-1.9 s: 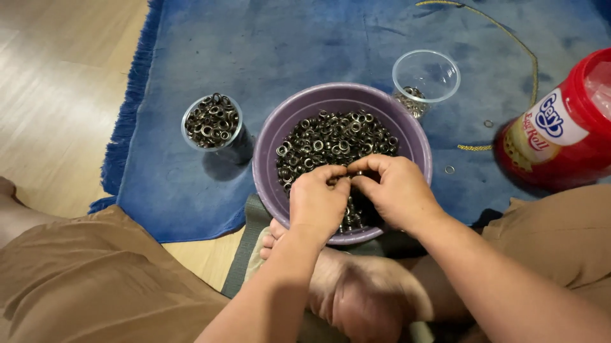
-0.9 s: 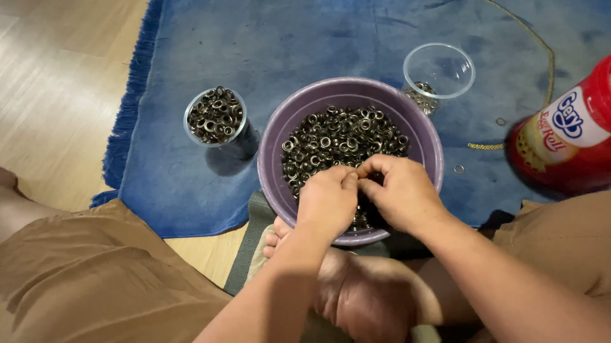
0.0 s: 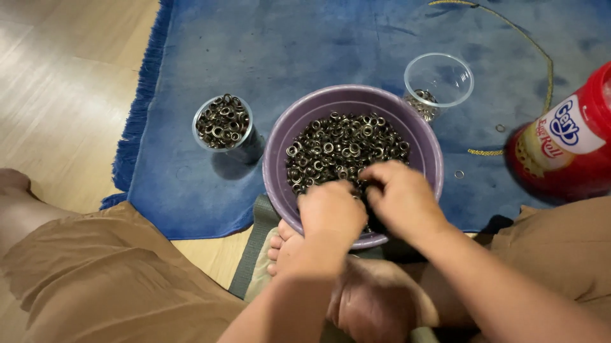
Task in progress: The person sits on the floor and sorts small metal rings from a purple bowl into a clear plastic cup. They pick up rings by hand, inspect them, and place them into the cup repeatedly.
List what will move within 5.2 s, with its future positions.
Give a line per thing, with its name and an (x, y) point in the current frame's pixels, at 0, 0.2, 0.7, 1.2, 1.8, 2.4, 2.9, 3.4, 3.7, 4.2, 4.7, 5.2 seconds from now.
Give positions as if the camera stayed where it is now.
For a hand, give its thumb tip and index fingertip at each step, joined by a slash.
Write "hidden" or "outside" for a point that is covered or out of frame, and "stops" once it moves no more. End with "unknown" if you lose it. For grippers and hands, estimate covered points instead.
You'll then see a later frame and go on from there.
small metal ring: hidden hidden hidden hidden hidden hidden (350, 164) (346, 168) (347, 173) (439, 100) hidden hidden
left hand: (354, 199)/(350, 198) (340, 200)/(342, 206) (361, 197)/(359, 186) (353, 190)/(349, 193) (356, 203)/(357, 199) (363, 211)/(352, 173) (342, 175)/(345, 163) (339, 174)/(343, 171) (343, 177)/(349, 169) (351, 185)/(347, 171) (367, 206)/(361, 189) (348, 177)/(356, 178)
right hand: (370, 188)/(361, 178) (364, 206)/(358, 186) (362, 184)/(351, 172) (367, 198)/(358, 186) (378, 189)/(365, 186) (380, 204)/(366, 176) (354, 173)/(352, 152) (352, 174)/(345, 161) (351, 175)/(347, 173) (442, 97)/(446, 98) (417, 117)/(418, 108) (359, 186)/(353, 177)

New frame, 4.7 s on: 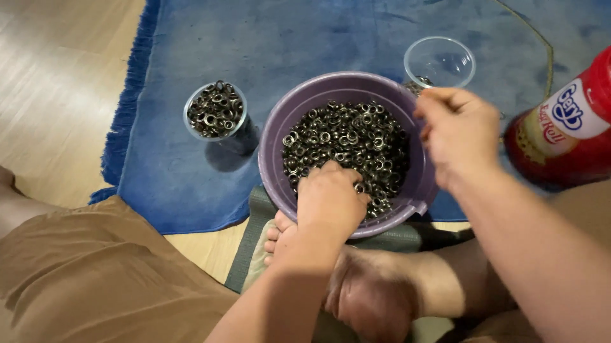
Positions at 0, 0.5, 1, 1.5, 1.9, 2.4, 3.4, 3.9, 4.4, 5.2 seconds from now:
small metal ring: hidden (354, 169) (357, 168) (358, 155) hidden hidden hidden hidden hidden hidden
small metal ring: hidden hidden hidden hidden hidden hidden (375, 119) (379, 116) (343, 160) (341, 163)
left hand: (366, 197)/(359, 180) (346, 167)/(354, 168) (347, 168)/(355, 176) (349, 160)/(350, 165) (348, 187)/(350, 179) (349, 174)/(349, 167) (351, 173)/(353, 169) (349, 174)/(351, 169) (338, 165)/(337, 150) (335, 167)/(341, 159)
right hand: (417, 103)/(419, 94) (358, 176)/(352, 167) (351, 176)/(348, 160) (364, 156)/(360, 151) (362, 196)/(361, 176) (361, 179)/(352, 165) (379, 124)/(379, 121) (386, 125)/(381, 125) (343, 168)/(341, 167) (341, 171)/(336, 162)

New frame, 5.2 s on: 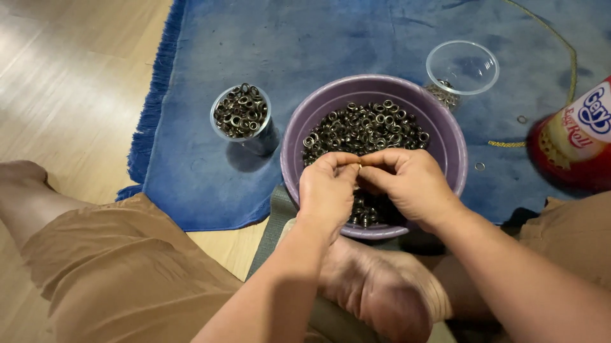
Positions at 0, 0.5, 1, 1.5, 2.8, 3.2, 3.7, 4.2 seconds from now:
small metal ring: (360, 165) (375, 154) (457, 77) hidden hidden hidden hidden hidden
small metal ring: hidden hidden hidden (377, 178) (398, 138) (459, 74) hidden hidden
left hand: (354, 168)/(359, 161) (351, 168)/(352, 160) (384, 206)/(382, 186) (372, 177)/(376, 174) (374, 183)/(372, 167) (383, 207)/(380, 183) (361, 180)/(369, 175) (360, 188)/(356, 165)
right hand: (360, 172)/(355, 164) (378, 158)/(376, 150) (468, 69)/(458, 68) (405, 135)/(398, 125) (403, 139)/(396, 133) (466, 69)/(466, 73) (462, 80)/(460, 77) (387, 172)/(384, 153)

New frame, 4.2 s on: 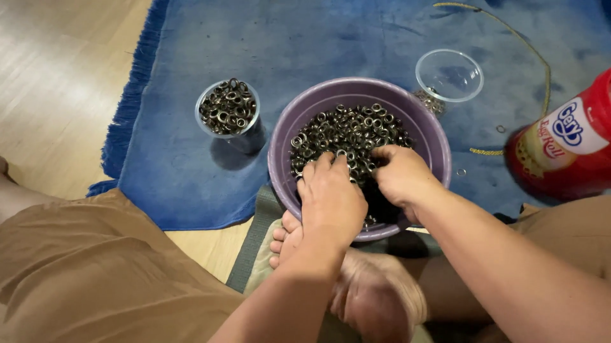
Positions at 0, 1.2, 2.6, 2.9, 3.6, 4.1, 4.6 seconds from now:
small metal ring: hidden hidden hidden (355, 154) (343, 164) (352, 164) (354, 157)
left hand: (349, 189)/(344, 165) (361, 176)/(359, 160) (337, 157)/(336, 164) (346, 153)/(348, 152) (337, 155)/(337, 150) (351, 159)/(346, 155) (358, 165)/(351, 159)
right hand: (375, 173)/(372, 154) (363, 161)/(358, 156) (344, 178)/(344, 157) (357, 164)/(350, 146) (346, 170)/(342, 160) (352, 169)/(346, 159) (359, 159)/(353, 152)

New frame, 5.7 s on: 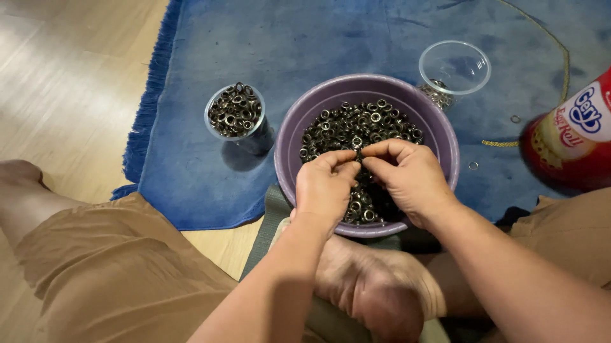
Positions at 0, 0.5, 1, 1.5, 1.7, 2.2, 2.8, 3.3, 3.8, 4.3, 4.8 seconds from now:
small metal ring: (360, 155) (373, 157) (424, 86) hidden hidden hidden hidden hidden hidden hidden hidden
small metal ring: hidden hidden hidden hidden (349, 170) (412, 102) hidden hidden hidden hidden hidden
clump of dark metal rings: hidden hidden hidden hidden hidden hidden hidden (352, 157) (351, 157) (351, 161) (366, 165)
left hand: (355, 167)/(356, 157) (350, 168)/(348, 151) (345, 170)/(350, 155) (347, 167)/(346, 150) (352, 168)/(344, 149) (352, 171)/(346, 151) (343, 156)/(302, 153) (355, 155)/(350, 147) (355, 153)/(353, 153) (356, 165)/(359, 158) (370, 163)/(367, 156)
right hand: (368, 161)/(363, 151) (376, 161)/(376, 152) (432, 96)/(444, 72) (373, 146)/(354, 129) (351, 177)/(338, 165) (414, 105)/(409, 106) (409, 109)/(405, 101) (359, 169)/(356, 146) (365, 167)/(367, 154) (371, 167)/(361, 158) (366, 168)/(362, 159)

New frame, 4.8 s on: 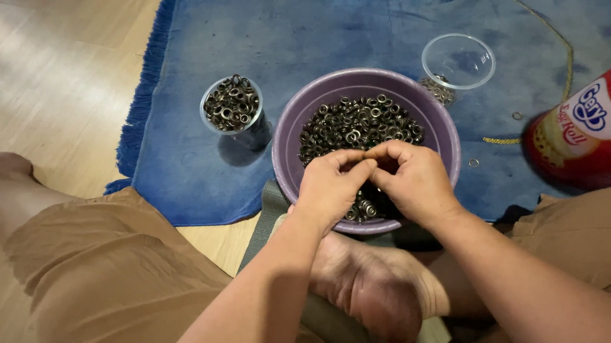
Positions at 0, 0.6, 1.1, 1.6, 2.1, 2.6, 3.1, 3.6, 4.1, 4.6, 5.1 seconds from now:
small metal ring: hidden hidden hidden hidden hidden (380, 112) (360, 159) (373, 143) (455, 74) hidden hidden
left hand: (371, 159)/(368, 152) (366, 161)/(359, 158) (346, 173)/(357, 162) (350, 178)/(354, 184) (357, 181)/(354, 185) (358, 178)/(358, 181) (362, 171)/(357, 164) (360, 176)/(361, 171) (355, 192)/(360, 195) (361, 187)/(359, 180) (362, 165)/(362, 160)
right hand: (367, 164)/(363, 155) (370, 171)/(368, 164) (354, 214)/(352, 192) (369, 175)/(362, 164) (389, 123)/(383, 117) (386, 116)/(381, 114) (363, 163)/(361, 160) (374, 147)/(376, 136) (459, 70)/(460, 61) (395, 144)/(388, 130) (373, 166)/(367, 160)

